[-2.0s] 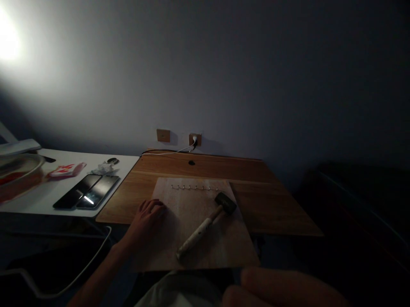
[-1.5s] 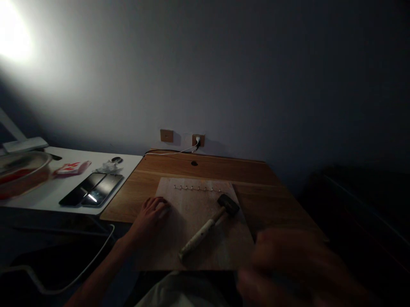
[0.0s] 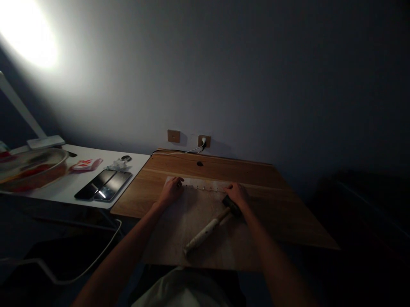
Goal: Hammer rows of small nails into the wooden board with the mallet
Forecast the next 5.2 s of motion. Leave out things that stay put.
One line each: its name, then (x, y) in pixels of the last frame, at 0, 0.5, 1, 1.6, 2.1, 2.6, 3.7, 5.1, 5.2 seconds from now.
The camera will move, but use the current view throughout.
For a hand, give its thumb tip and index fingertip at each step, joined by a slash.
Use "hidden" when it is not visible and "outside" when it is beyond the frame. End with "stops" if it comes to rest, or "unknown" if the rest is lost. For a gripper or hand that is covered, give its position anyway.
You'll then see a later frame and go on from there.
right hand: (223, 188)/(226, 187) (223, 189)/(225, 187) (224, 186)/(223, 188) (220, 186)/(218, 185) (219, 187)/(216, 185) (218, 187)/(214, 185) (218, 186)/(214, 184) (216, 187)/(210, 185) (215, 187)/(210, 185)

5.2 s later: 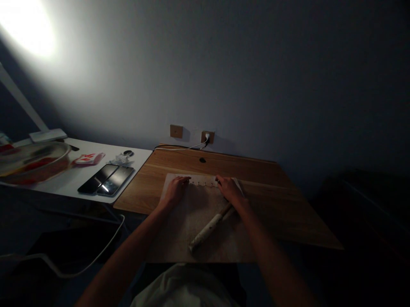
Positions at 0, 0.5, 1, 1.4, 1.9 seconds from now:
left hand: (186, 182)/(191, 179) (184, 172)/(183, 174) (190, 173)/(188, 177) (191, 185)/(193, 183) (191, 184)/(192, 183)
right hand: (219, 184)/(213, 183) (224, 171)/(225, 169) (223, 165)/(225, 173) (211, 171)/(212, 171) (210, 173)/(212, 174)

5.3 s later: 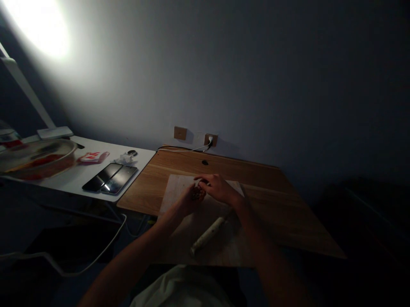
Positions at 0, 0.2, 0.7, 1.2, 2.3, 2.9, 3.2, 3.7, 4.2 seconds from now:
bunch of small metal nails: (199, 191) (196, 191) (192, 189) (192, 189) hidden hidden (208, 205) stops
left hand: (199, 184)/(198, 186) (199, 186)/(197, 187) (194, 178)/(189, 185) (192, 179)/(190, 182) (205, 198)/(204, 202) (214, 210)/(217, 206) (198, 215)/(201, 208) (161, 227)/(165, 220) (160, 233)/(167, 223)
right hand: (201, 183)/(192, 180) (202, 182)/(194, 179) (190, 211)/(186, 204) (192, 207)/(189, 208) (283, 282)/(280, 278) (285, 286)/(285, 281) (280, 277)/(281, 269) (252, 271)/(256, 252) (253, 270)/(252, 253)

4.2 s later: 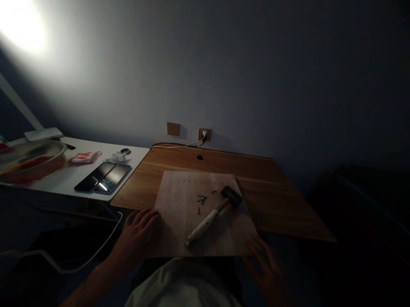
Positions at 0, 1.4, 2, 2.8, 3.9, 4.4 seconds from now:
square wooden board: (201, 210) (171, 188) (180, 190) (202, 211) stops
black-headed mallet with pale handle: (217, 211) (217, 211) (217, 211) (217, 211) (237, 218) (248, 221)
left hand: (155, 228)/(162, 219) (124, 210)/(131, 203) (140, 211)/(139, 202) (153, 226)/(159, 216) (198, 186)/(201, 187) (212, 190)/(214, 193)
right hand: (246, 258)/(245, 242) (199, 227)/(195, 214) (217, 222)/(217, 208) (247, 232)/(245, 222) unknown

